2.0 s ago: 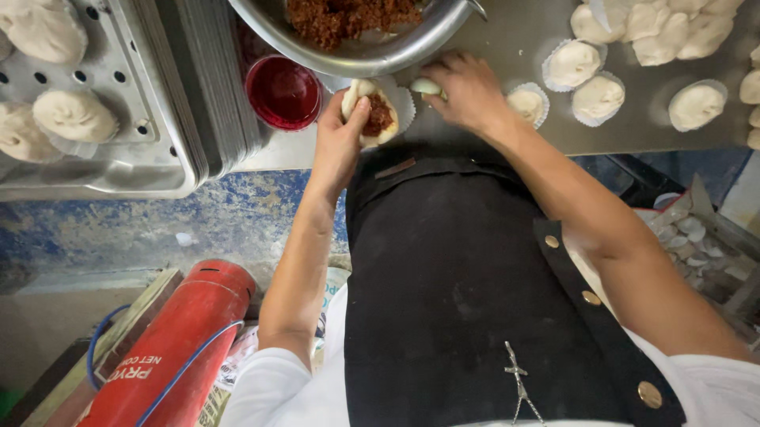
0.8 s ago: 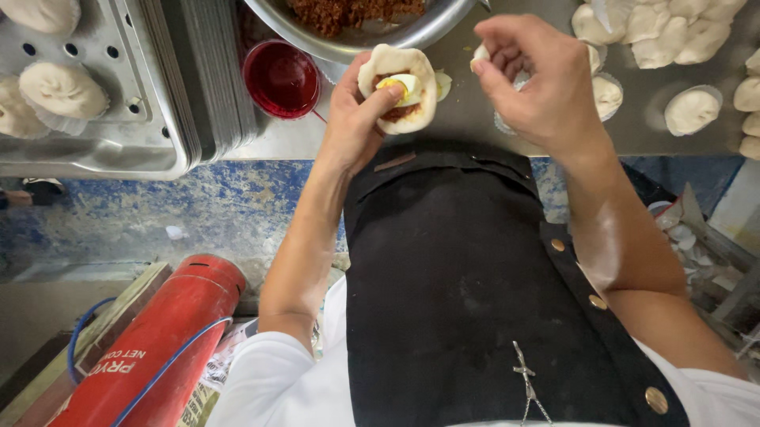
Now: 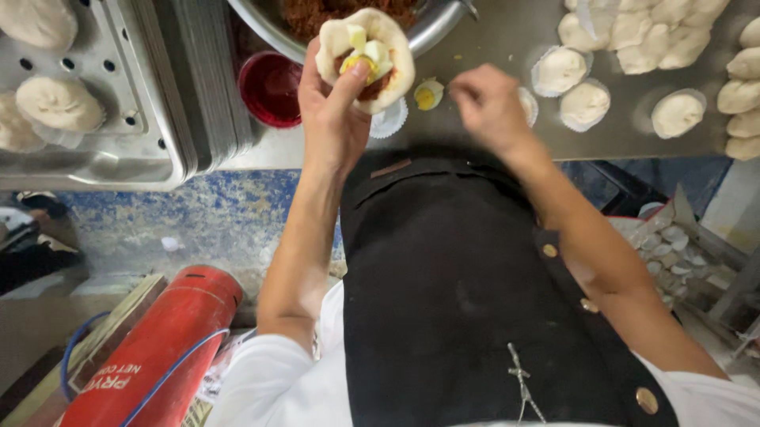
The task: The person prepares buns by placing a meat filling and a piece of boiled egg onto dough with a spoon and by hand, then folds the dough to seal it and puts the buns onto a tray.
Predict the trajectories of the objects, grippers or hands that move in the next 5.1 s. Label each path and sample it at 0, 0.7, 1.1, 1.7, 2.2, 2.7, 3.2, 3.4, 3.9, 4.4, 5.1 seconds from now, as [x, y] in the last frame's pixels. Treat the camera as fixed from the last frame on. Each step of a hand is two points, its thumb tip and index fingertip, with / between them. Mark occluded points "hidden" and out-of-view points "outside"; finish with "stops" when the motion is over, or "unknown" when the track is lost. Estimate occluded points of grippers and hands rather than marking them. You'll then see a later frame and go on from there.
white dough bun with filling: [366, 59] [376, 78] [397, 92] [383, 80] [400, 89] [415, 98] [428, 109] [422, 89] [426, 76] [420, 72] [430, 75]
boiled egg piece: [363, 62] [376, 78] [402, 99] [382, 79] [398, 91] [404, 99] hidden hidden hidden [414, 81] hidden
left hand: [363, 65]/[352, 27] [373, 82]/[362, 45] [409, 102]/[397, 65] [384, 85]/[370, 52] [411, 98]/[401, 58] [425, 108]/[425, 69] [426, 122]/[434, 67] [412, 90]/[377, 10] [385, 70]/[420, 39] [361, 76]/[388, 11] [407, 74]/[440, 33]
right hand: [453, 95]/[450, 88] [464, 96]/[461, 78] [413, 74]/[416, 57] [432, 100]/[427, 84] [435, 89]/[440, 74] [434, 104]/[446, 83] [430, 118]/[430, 102] [440, 103]/[444, 84] [428, 97]/[433, 62] [437, 81]/[448, 66] [450, 82]/[450, 63]

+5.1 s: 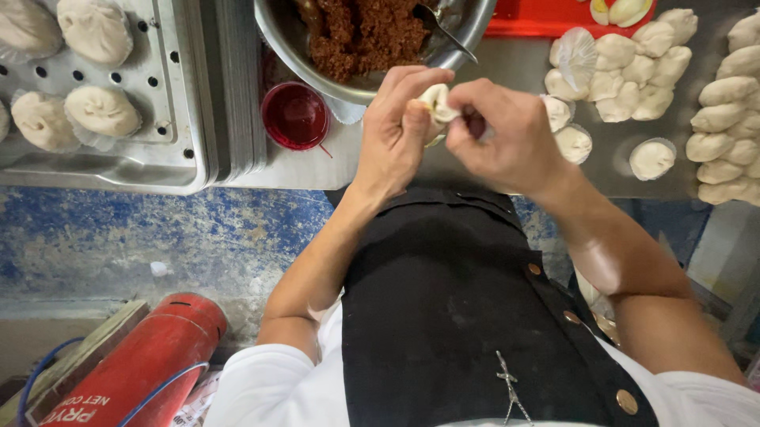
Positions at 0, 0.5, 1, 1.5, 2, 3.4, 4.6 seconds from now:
white dough bun with filling: [437, 107] [448, 114] [444, 102] [444, 107] [429, 120] [357, 134] [632, 149]
white paper bun liner: hidden hidden hidden hidden hidden [351, 139] [639, 146]
left hand: [420, 103]/[446, 74] [434, 97]/[457, 67] [424, 82]/[447, 80] [426, 83]/[445, 86] [385, 71]/[444, 94] [300, 148]/[327, 138] [383, 89]/[414, 92]
right hand: [453, 115]/[454, 99] [461, 120]/[464, 102] [456, 111]/[459, 100] [455, 114]/[463, 102] [439, 152]/[443, 94] [371, 145]/[354, 124] [610, 127]/[638, 117]

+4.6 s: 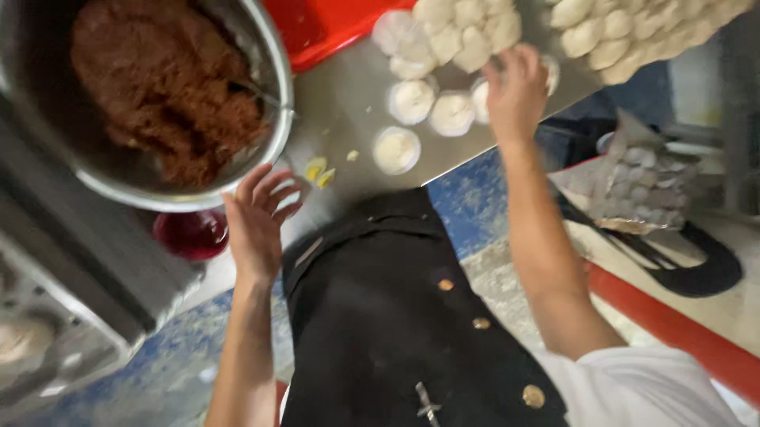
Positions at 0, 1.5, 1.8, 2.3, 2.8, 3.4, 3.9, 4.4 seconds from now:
white dough bun with filling: hidden hidden [263, 184] [277, 170] [251, 199] [294, 156] [295, 130] [347, 131]
left hand: [221, 196]/[265, 166] [179, 149]/[192, 65] [150, 144]/[214, 73] [196, 152]/[278, 132] [183, 181]/[229, 161] [216, 145]/[286, 115] [256, 130]/[281, 103] [288, 149]/[311, 123]
right hand: [482, 68]/[499, 47] [210, 201]/[161, 108] [257, 152]/[190, 89] [280, 170]/[290, 143] [261, 196]/[253, 163] [300, 154]/[300, 115] [345, 157]/[336, 117] [357, 155]/[357, 126]

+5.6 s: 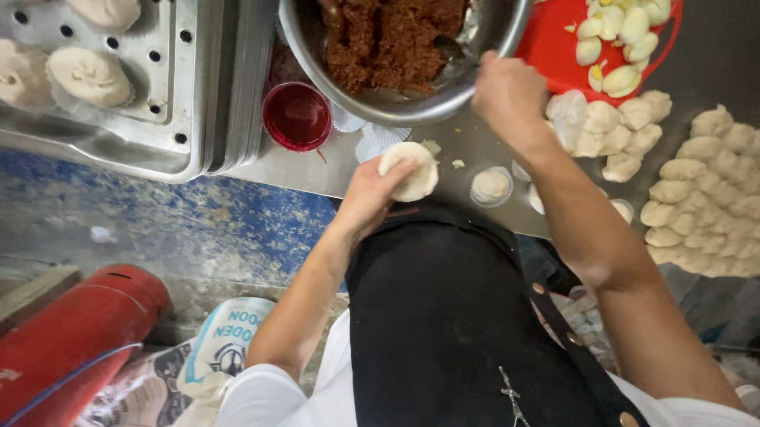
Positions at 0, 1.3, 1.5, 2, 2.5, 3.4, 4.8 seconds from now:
white dough bun with filling: [408, 171] [405, 59] [414, 75] [404, 73] [399, 70] [406, 71] [414, 88]
metal spoon: [463, 55] [462, 69] [474, 86] [458, 79] [456, 89] [474, 89] [486, 82]
left hand: [410, 164]/[419, 157] [380, 42]/[406, 35] [409, 62]/[414, 44] [410, 78]/[398, 52] [405, 77]/[387, 48] [407, 72]/[398, 47] [419, 86]/[416, 61]
right hand: [482, 73]/[490, 70] [498, 128]/[497, 104] [486, 138]/[484, 105] [478, 145]/[479, 104] [474, 149]/[477, 106] [486, 162]/[491, 119] [497, 130]/[497, 99]

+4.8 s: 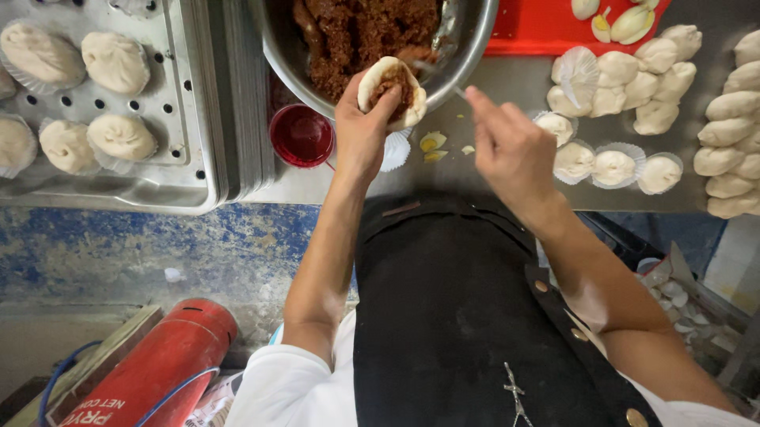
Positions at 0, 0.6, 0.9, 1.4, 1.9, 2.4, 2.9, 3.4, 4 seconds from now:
white dough bun with filling: [392, 93] [394, 94] [368, 98] [378, 112] [403, 123] [403, 122] [431, 133] [415, 110] [453, 90]
boiled egg piece: [432, 141] [432, 141] [432, 141] [434, 145] [441, 135] [462, 116] [439, 137] [415, 116] [455, 88]
metal spoon: [444, 78] [450, 63] stops
left hand: [396, 90]/[390, 66] [377, 86]/[387, 69] [342, 93]/[358, 73] [358, 107]/[372, 90] [388, 117]/[398, 100] [390, 117]/[399, 98] [441, 139]/[437, 111] [419, 117]/[411, 83] [459, 91]/[454, 61]
right hand: [478, 120]/[470, 89] [476, 94]/[472, 65] [485, 108]/[482, 97] [442, 150]/[434, 133] [453, 146]/[449, 121] [470, 128]/[468, 115] [457, 146]/[451, 130] [454, 129]/[449, 114] [495, 95]/[507, 86]

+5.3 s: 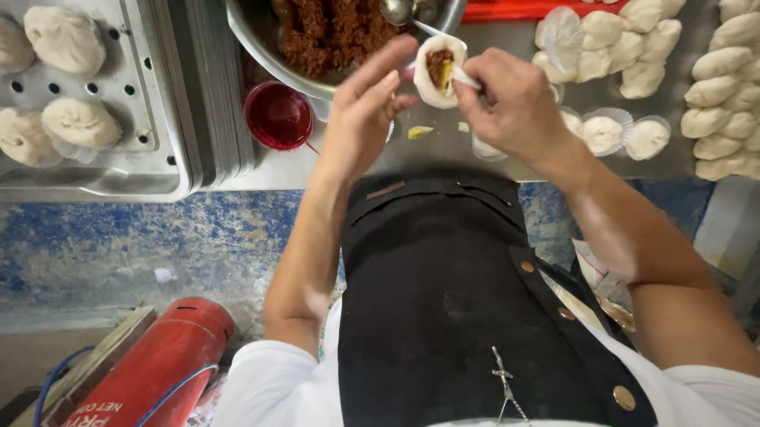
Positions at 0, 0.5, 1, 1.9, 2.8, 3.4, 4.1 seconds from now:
white dough bun with filling: [441, 71] [437, 71] [418, 78] [402, 85] [399, 90] [408, 94] [414, 118]
left hand: [398, 81]/[403, 38] [427, 78]/[426, 40] [412, 94]/[372, 14] [366, 92]/[411, 55] [354, 62]/[410, 60] [387, 66]/[416, 57] [377, 47]/[460, 73]
right hand: [452, 87]/[464, 77] [437, 93]/[446, 69] [427, 96]/[432, 77] [425, 85]/[428, 65] [419, 91]/[425, 75] [421, 100]/[427, 79] [415, 132]/[411, 93]

